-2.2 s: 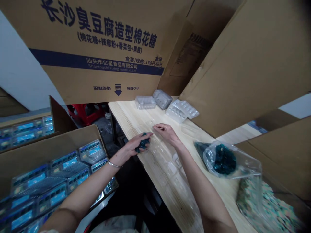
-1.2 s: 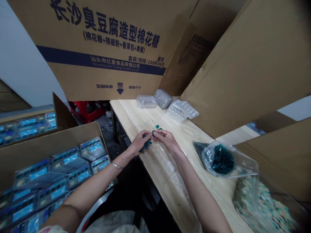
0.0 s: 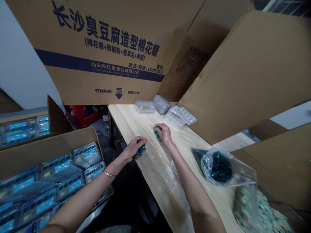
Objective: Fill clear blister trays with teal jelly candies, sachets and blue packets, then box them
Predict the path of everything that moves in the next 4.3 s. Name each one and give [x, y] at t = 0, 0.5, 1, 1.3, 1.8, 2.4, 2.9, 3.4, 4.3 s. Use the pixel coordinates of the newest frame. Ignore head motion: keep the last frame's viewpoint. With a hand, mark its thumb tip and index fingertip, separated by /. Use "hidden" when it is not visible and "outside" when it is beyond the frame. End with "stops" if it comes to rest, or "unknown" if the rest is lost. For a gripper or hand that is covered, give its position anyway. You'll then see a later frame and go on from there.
handful of teal jelly candies: [140, 150] [138, 145] [144, 146] [146, 148] [148, 150] [147, 152] [145, 152] [136, 147] [134, 143]
teal jelly candy: hidden hidden [148, 141] [155, 136] [155, 137] [155, 139] [151, 141] [153, 126] [150, 127]
left hand: [147, 139]/[146, 142] [143, 136]/[144, 138] [148, 134]/[148, 138] [153, 137]/[152, 139] [156, 139]/[154, 141] [154, 140]/[153, 142] [151, 143]/[152, 142] [143, 137]/[142, 139] [139, 133]/[140, 136]
right hand: [155, 128]/[153, 127] [153, 129]/[151, 129] [149, 142]/[148, 141] [158, 138]/[158, 134] [157, 140]/[155, 142] [159, 140]/[155, 140] [153, 140]/[151, 140] [154, 125]/[152, 124] [151, 127]/[148, 127]

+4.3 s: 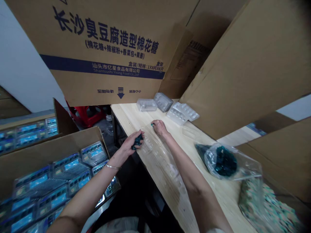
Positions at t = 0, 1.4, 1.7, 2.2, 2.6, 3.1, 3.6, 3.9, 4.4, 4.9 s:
handful of teal jelly candies: [138, 141] [149, 150] [149, 151] [149, 152] [147, 153] [127, 153] [128, 152] [128, 152] stops
teal jelly candy: [153, 125] hidden [165, 137] stops
teal jelly candy: hidden [155, 139] [155, 140] [155, 141] [152, 143] [143, 132] [139, 131] stops
left hand: [142, 131]/[144, 134] [156, 141]/[157, 141] [156, 141]/[157, 142] [154, 141]/[156, 141] [152, 143]/[154, 142] [134, 142]/[135, 142] [133, 142]/[136, 141] [134, 142]/[137, 141] stops
right hand: [154, 125]/[150, 125] [156, 141]/[154, 138] [156, 141]/[154, 139] [158, 142]/[154, 138] [154, 143]/[152, 140] [144, 132]/[142, 132] [140, 131]/[138, 132] stops

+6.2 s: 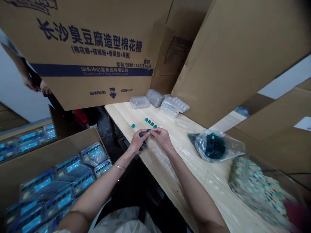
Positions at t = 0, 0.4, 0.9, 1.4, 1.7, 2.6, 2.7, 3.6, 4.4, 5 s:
handful of teal jelly candies: [143, 142] [143, 145] [139, 146] [128, 144] [126, 143] [127, 143] [128, 144] [137, 140] stops
teal jelly candy: [148, 131] [148, 132] [143, 135] [139, 128] [136, 127] stops
left hand: [150, 132]/[149, 132] [149, 133]/[150, 134] [143, 134]/[145, 136] [133, 134]/[134, 135] [132, 134]/[132, 136] [133, 133]/[133, 134] [133, 133]/[134, 134] [139, 129]/[142, 132] [145, 134]/[144, 136] [143, 137]/[143, 137]
right hand: [150, 131]/[150, 132] [150, 134]/[149, 136] [146, 136]/[146, 138] [139, 130]/[138, 128] [136, 128]/[134, 128] [136, 129]/[134, 131] [136, 129]/[134, 131] [140, 138]/[138, 138] [146, 134]/[142, 134] [146, 136]/[145, 137]

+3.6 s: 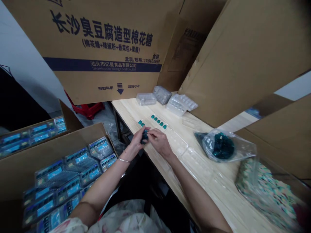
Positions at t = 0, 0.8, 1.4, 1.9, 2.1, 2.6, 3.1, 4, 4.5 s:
handful of teal jelly candies: [144, 136] [146, 137] [145, 135] [144, 139] [138, 137] [134, 140] [144, 138] [148, 139] [144, 142]
teal jelly candy: hidden [152, 130] [152, 131] [148, 137] [149, 129] [146, 128] stops
left hand: [147, 126]/[149, 129] [153, 131]/[151, 133] [151, 133]/[151, 134] [148, 139]/[149, 136] [144, 136]/[144, 135] [140, 131]/[141, 133] [146, 126]/[149, 129] [156, 131]/[154, 129] [154, 133]/[153, 134]
right hand: [149, 134]/[146, 134] [154, 131]/[150, 130] [154, 133]/[152, 134] [149, 134]/[148, 136] [150, 128]/[149, 128] [146, 128]/[143, 129] [145, 137]/[142, 134] [158, 130]/[157, 128] [157, 131]/[156, 128]

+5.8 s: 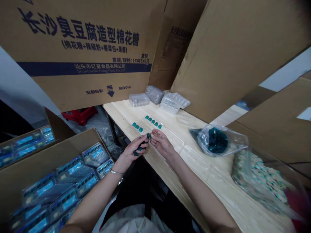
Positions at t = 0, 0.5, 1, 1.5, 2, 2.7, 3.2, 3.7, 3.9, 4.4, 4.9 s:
handful of teal jelly candies: [139, 149] [136, 149] [137, 152] [133, 151] [133, 151] [134, 151] [136, 144] [143, 151] [144, 150] [146, 146] [145, 144]
teal jelly candy: [149, 136] [147, 136] [144, 140] [145, 132] stops
left hand: [147, 137]/[147, 138] [144, 137]/[145, 138] [144, 140]/[143, 142] [140, 139]/[142, 138] [139, 140]/[141, 139] [141, 138]/[142, 138] [138, 133]/[143, 135] [149, 138]/[150, 141] [153, 139]/[152, 140] [154, 142]/[153, 136] [151, 142]/[153, 138]
right hand: [151, 136]/[153, 132] [149, 137]/[151, 133] [146, 139]/[146, 135] [145, 131]/[142, 132] [144, 132]/[143, 134] [145, 132]/[144, 135] [146, 137]/[145, 136] [153, 138]/[152, 139] [153, 139]/[153, 139] [154, 141]/[152, 141] [154, 140]/[152, 142]

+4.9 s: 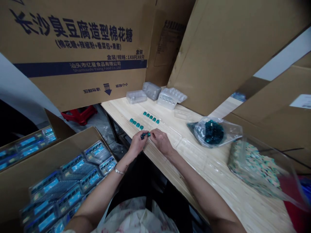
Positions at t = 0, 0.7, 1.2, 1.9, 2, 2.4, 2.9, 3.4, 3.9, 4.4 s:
handful of teal jelly candies: [143, 138] [139, 140] [135, 139] [134, 141] [136, 140] [158, 142] [163, 147] [156, 154] [155, 150] [151, 147]
teal jelly candy: hidden hidden hidden hidden hidden [161, 136] [174, 140] [167, 146] [164, 141] [166, 125]
left hand: [149, 136]/[150, 132] [146, 138]/[146, 137] [140, 137]/[141, 137] [139, 130]/[142, 132] [140, 129]/[144, 130] [160, 130]/[164, 130] [174, 141]/[171, 138] [167, 146]/[164, 146] [165, 140]/[162, 141] [161, 136]/[160, 137]
right hand: [151, 134]/[149, 136] [149, 134]/[150, 134] [145, 130]/[143, 130] [145, 131]/[144, 131] [148, 131]/[147, 131] [164, 136]/[165, 134] [177, 139]/[174, 136] [169, 144]/[169, 142] [165, 143]/[164, 141] [166, 124]/[165, 124]

